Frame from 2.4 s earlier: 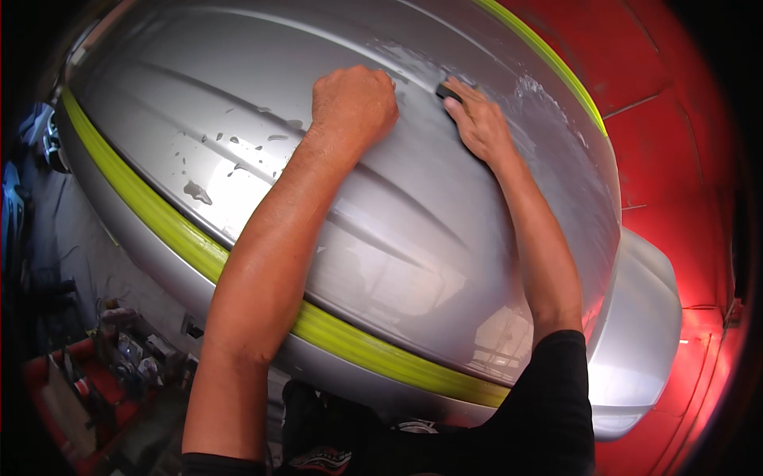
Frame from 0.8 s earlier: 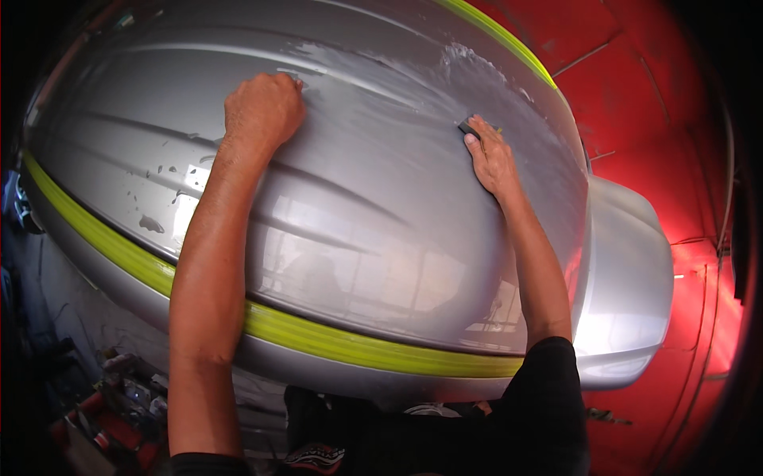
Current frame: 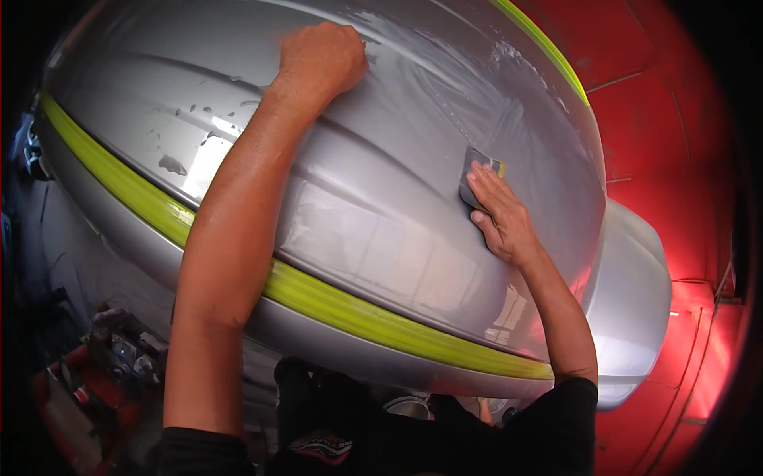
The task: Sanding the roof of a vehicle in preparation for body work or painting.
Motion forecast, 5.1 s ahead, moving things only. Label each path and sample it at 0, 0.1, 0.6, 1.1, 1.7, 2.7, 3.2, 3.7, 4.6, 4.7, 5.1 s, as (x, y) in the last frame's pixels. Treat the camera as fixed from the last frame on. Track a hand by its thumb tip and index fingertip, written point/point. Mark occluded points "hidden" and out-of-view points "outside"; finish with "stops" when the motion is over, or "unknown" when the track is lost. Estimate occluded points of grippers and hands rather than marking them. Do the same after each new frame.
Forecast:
gray and yellow sanding pad: (479, 177) (467, 167) (450, 172) (465, 197) (405, 149) (333, 120) (341, 131) (299, 128) (294, 127) (292, 124) (337, 115)
left hand: (360, 42)/(335, 51) (358, 39)/(335, 48) (345, 20)/(323, 32) (337, 33)/(333, 36) (333, 26)/(328, 28) (328, 17)/(318, 23) (332, 14)/(318, 23) (328, 6)/(310, 19) (329, 7)/(312, 19) (326, 10)/(311, 22) (334, 9)/(321, 22)
right hand: (452, 188)/(451, 150) (452, 195)/(450, 155) (436, 204)/(427, 160) (449, 227)/(440, 185) (397, 187)/(383, 145) (329, 158)/(318, 117) (340, 172)/(329, 129) (306, 169)/(295, 125) (293, 165)/(283, 121) (301, 164)/(291, 120) (347, 155)/(332, 116)

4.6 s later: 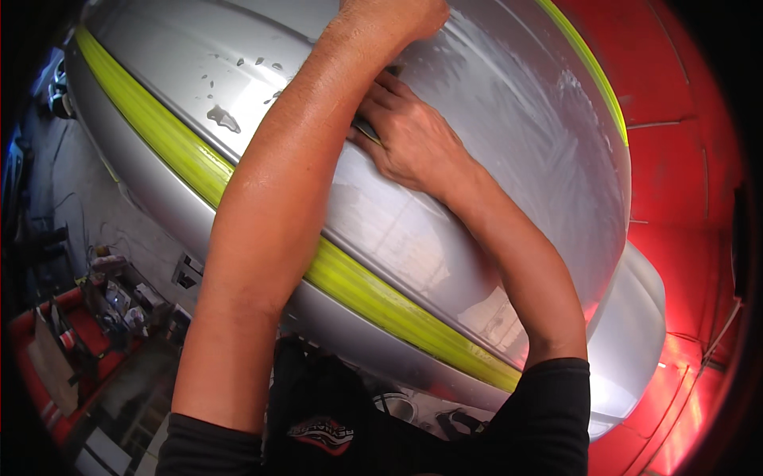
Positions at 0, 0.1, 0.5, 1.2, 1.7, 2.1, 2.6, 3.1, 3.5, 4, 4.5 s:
gray and yellow sanding pad: (370, 107) (368, 103) (417, 107) (424, 124) (453, 171) (435, 122) (522, 139) (544, 168) (550, 278) (566, 306) (564, 301)
left hand: outside/(407, 1) outside/(405, 4) outside/(416, 6) (430, 0)/(411, 6) outside/(402, 6) outside/(396, 6) (457, 34)/(437, 35) (476, 78)/(462, 53) (477, 101)/(463, 55) (499, 143)/(490, 79) (541, 309)/(555, 252)
right hand: (361, 147)/(358, 98) (369, 148)/(366, 99) (419, 150)/(411, 106) (433, 176)/(430, 131) (451, 228)/(455, 183) (430, 171)/(428, 123) (509, 169)/(513, 138) (533, 184)/(540, 162) (535, 291)/(544, 268) (553, 310)/(566, 296) (553, 305)/(566, 291)

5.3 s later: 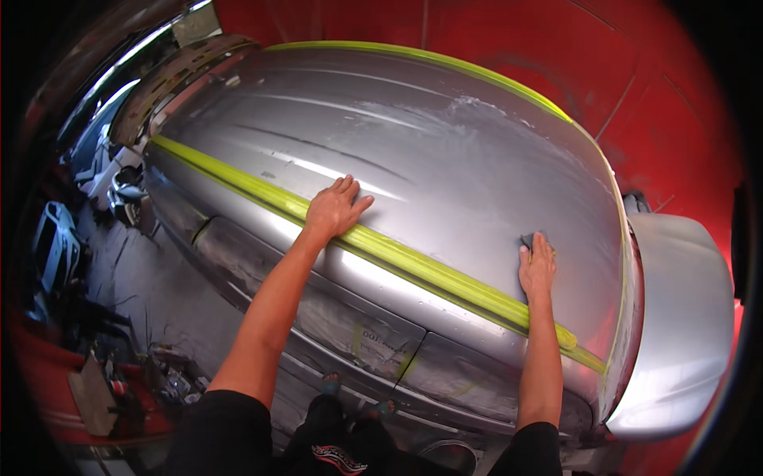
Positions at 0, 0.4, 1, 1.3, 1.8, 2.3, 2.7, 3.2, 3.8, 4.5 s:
gray and yellow sanding pad: (533, 244) (556, 249) (440, 453) (440, 392) (459, 230) (451, 228) (453, 232) (394, 182) (283, 152) (261, 137)
left hand: (369, 198)/(355, 185) (368, 196)/(361, 191) (374, 203)/(364, 198) (374, 204)/(370, 201) (373, 202)/(366, 203) (377, 204)/(370, 195) (306, 176)/(306, 175) (251, 156)/(250, 151) (253, 157)/(252, 152) (246, 155)/(242, 147)
right hand: (525, 248)/(537, 235) (548, 257)/(553, 254) (443, 452)/(446, 449) (443, 396)/(444, 390) (453, 254)/(461, 234) (447, 235)/(454, 218) (445, 236)/(457, 226) (388, 198)/(397, 183) (283, 167)/(288, 148) (264, 154)/(264, 140)

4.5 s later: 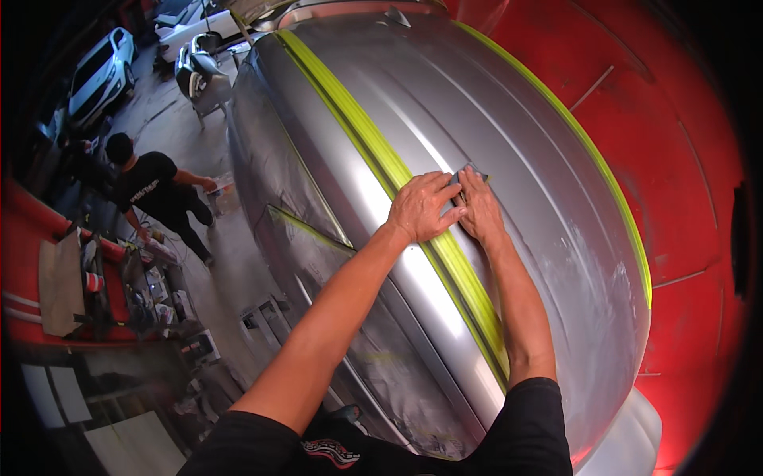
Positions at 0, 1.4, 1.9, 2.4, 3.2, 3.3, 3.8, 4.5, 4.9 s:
gray and yellow sanding pad: (470, 177) (537, 291) (526, 269) (511, 243) (470, 191) (467, 189) (474, 189) (495, 213) (495, 220)
right hand: (463, 204)/(470, 182) (523, 292)/(529, 269) (514, 281)/(522, 255) (500, 259)/(509, 233) (463, 209)/(467, 184) (462, 208)/(467, 184) (470, 212)/(475, 190) (491, 232)/(495, 208) (486, 239)/(497, 215)

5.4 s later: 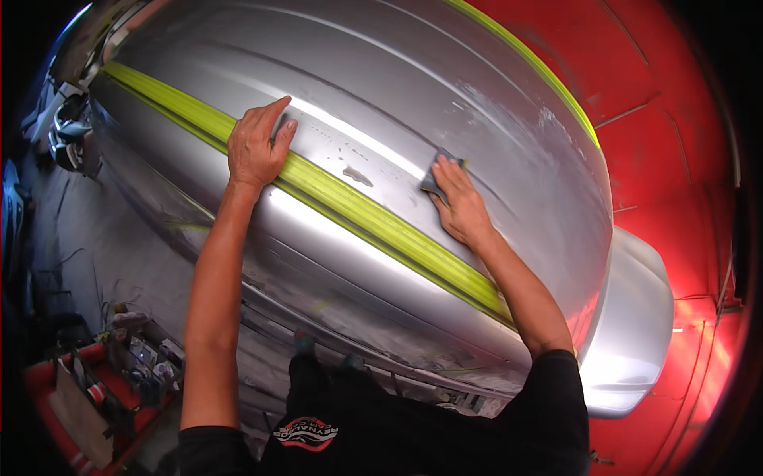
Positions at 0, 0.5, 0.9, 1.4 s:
gray and yellow sanding pad: (441, 176) (517, 233) (464, 185) (416, 148)
right hand: (433, 195)/(436, 163) (500, 243)/(509, 214) (455, 207)/(461, 174) (417, 178)/(422, 144)

